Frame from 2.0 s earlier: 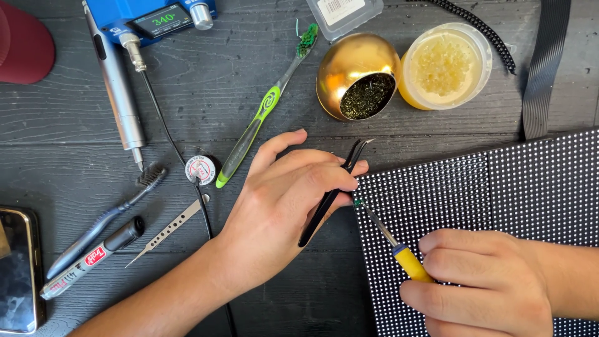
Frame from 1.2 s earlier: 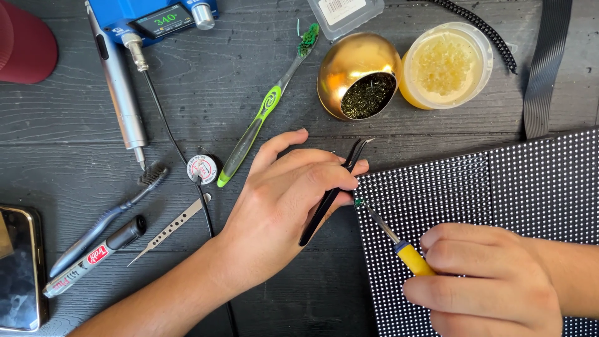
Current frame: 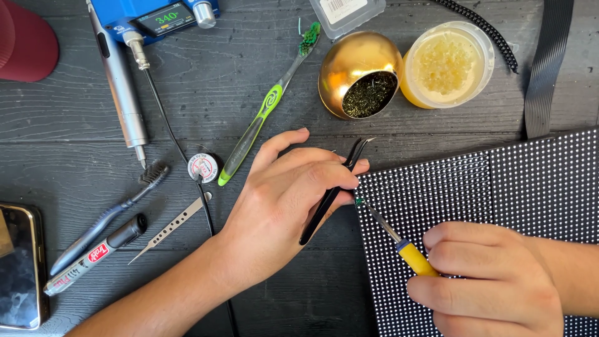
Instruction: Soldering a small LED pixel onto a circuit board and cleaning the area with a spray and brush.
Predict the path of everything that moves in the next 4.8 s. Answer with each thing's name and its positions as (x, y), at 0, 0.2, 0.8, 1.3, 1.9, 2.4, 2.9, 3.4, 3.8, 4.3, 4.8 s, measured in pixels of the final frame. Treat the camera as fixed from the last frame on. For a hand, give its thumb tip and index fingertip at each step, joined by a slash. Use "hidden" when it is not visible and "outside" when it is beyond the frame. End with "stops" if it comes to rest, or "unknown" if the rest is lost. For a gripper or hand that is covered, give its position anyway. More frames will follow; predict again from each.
yellow and blue soldering iron: (417, 260) (417, 264) (416, 264) (421, 259) (423, 256) (421, 258) (423, 256) (442, 264) (403, 305) outside outside
black curved tweezers: (331, 193) (332, 193) (333, 193) (333, 192) (332, 193) (333, 192) (333, 193) (328, 195) outside outside outside
left hand: (350, 190)/(351, 185) (350, 189)/(351, 183) (351, 189)/(352, 184) (349, 188)/(351, 181) (351, 189)/(350, 182) (352, 189)/(353, 183) (353, 188)/(352, 183) (345, 193)/(345, 182) outside unknown
right hand: (434, 311)/(464, 312) (423, 308)/(452, 306) (419, 305)/(447, 304) (437, 313)/(460, 309) (442, 316)/(456, 309) (434, 313)/(461, 307) (447, 313)/(460, 311) outside/(462, 322) outside outside outside/(451, 286)

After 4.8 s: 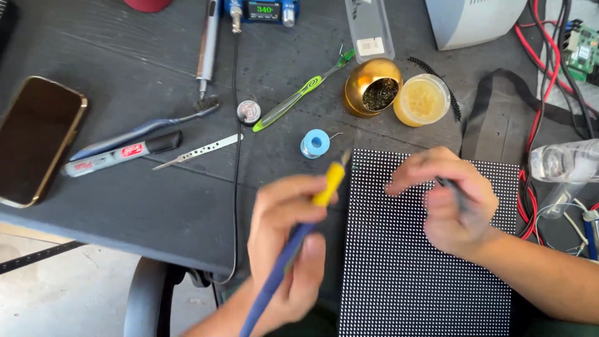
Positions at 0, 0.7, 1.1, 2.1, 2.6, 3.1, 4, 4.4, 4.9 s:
yellow and blue soldering iron: (328, 185) (333, 196) (334, 194) (334, 195) (334, 195) (332, 201) (330, 206) (331, 205) (329, 201)
black curved tweezers: (453, 189) (403, 168) (397, 167) (391, 169) (390, 169) (394, 168) (394, 165) stops
left hand: (319, 236)/(324, 217) (341, 233)/(333, 213) (344, 227)/(337, 209) (329, 210)/(334, 193) (329, 210)/(332, 195) (325, 221)/(329, 205) (322, 230)/(326, 212) (322, 228)/(328, 212) (318, 224)/(323, 207)
right hand: (432, 199)/(415, 174) (385, 166)/(377, 160) (380, 166)/(370, 162) (374, 168)/(364, 163) (373, 168)/(364, 163) (378, 167)/(368, 160) (376, 165)/(366, 157) stops

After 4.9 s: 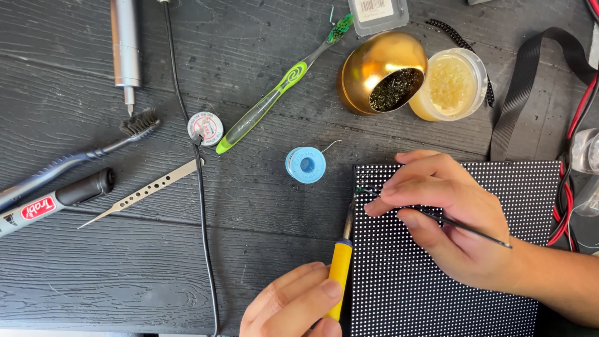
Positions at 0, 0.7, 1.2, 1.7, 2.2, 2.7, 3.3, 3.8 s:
yellow and blue soldering iron: (339, 274) (327, 278) (311, 283) outside outside (510, 254) hidden hidden
black curved tweezers: (440, 218) (453, 214) (475, 210) (494, 230) outside outside outside outside
left hand: (328, 320)/(331, 282) (314, 332)/(318, 304) outside outside outside (497, 274)/(503, 236) unknown
right hand: (407, 215)/(388, 198) (420, 209)/(403, 197) (438, 200)/(425, 186) (458, 218)/(439, 196) outside outside outside outside

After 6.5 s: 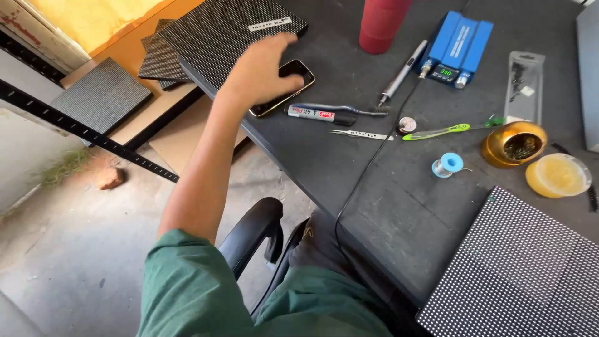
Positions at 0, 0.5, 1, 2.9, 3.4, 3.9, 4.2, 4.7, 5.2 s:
green toothbrush: (453, 129) (453, 129) (453, 129) (455, 149) (476, 131) (502, 153) (472, 159) (451, 154) (451, 152)
clear spray bottle: outside outside outside outside outside outside outside (552, 257) (546, 250)
left hand: (299, 79)/(294, 35) (463, 316)/(490, 308) outside (458, 156)/(469, 147) (482, 143)/(467, 139) (509, 152)/(518, 148) (497, 154)/(470, 147) (482, 143)/(450, 142) (482, 140)/(450, 141)

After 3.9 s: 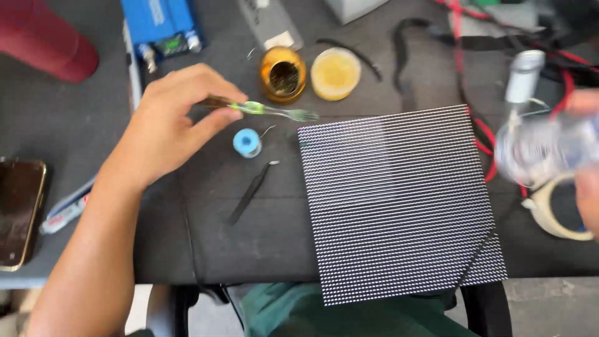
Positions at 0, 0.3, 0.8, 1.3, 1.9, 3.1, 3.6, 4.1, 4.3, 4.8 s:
green toothbrush: (246, 107) (238, 124) (227, 127) (228, 123) (240, 125) (238, 126) (255, 134) (239, 125) (249, 128) (241, 123)
clear spray bottle: (550, 150) (457, 209) (355, 165) (350, 159) (363, 170) (506, 53) (504, 59) (502, 66) (501, 69) (430, 194)
left hand: (240, 111)/(242, 101) (245, 110)/(221, 121) (234, 101)/(207, 124) (233, 96)/(208, 121) (244, 99)/(220, 124) (237, 103)/(215, 123) (252, 110)/(233, 130) (236, 102)/(219, 120) (246, 101)/(225, 120) (239, 96)/(216, 124)
right hand: (581, 125)/(550, 122) (466, 245)/(447, 142) (339, 193)/(292, 145) (333, 179)/(298, 140) (342, 192)/(313, 157) (482, 55)/(509, 21) unknown

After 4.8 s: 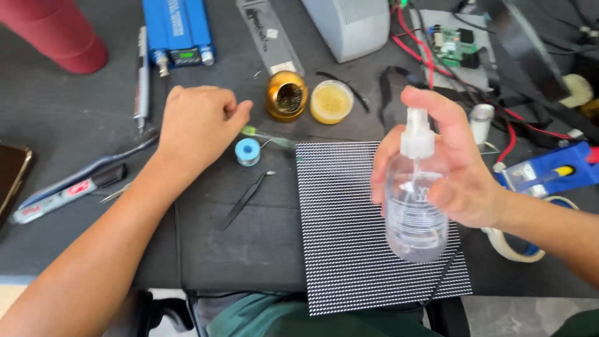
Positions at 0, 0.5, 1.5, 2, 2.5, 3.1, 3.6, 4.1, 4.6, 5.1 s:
clear spray bottle: (416, 197) (348, 187) (347, 192) (347, 194) (353, 197) (348, 198) (352, 200) (362, 221) (361, 207) (477, 191)
left hand: (246, 106)/(221, 128) (235, 104)/(212, 125) (240, 108)/(216, 128) (238, 109)/(214, 128) (238, 108)/(214, 128) (236, 109)/(211, 128) (236, 109)/(209, 129) (238, 110)/(212, 130) (238, 108)/(210, 129) (246, 107)/(221, 126)
right hand: (431, 191)/(408, 97) (331, 202)/(305, 159) (322, 202)/(305, 166) (326, 204)/(310, 164) (333, 209)/(318, 164) (327, 207)/(312, 168) (332, 226)/(324, 152) (345, 238)/(333, 175) (344, 226)/(339, 163) (471, 202)/(595, 117)

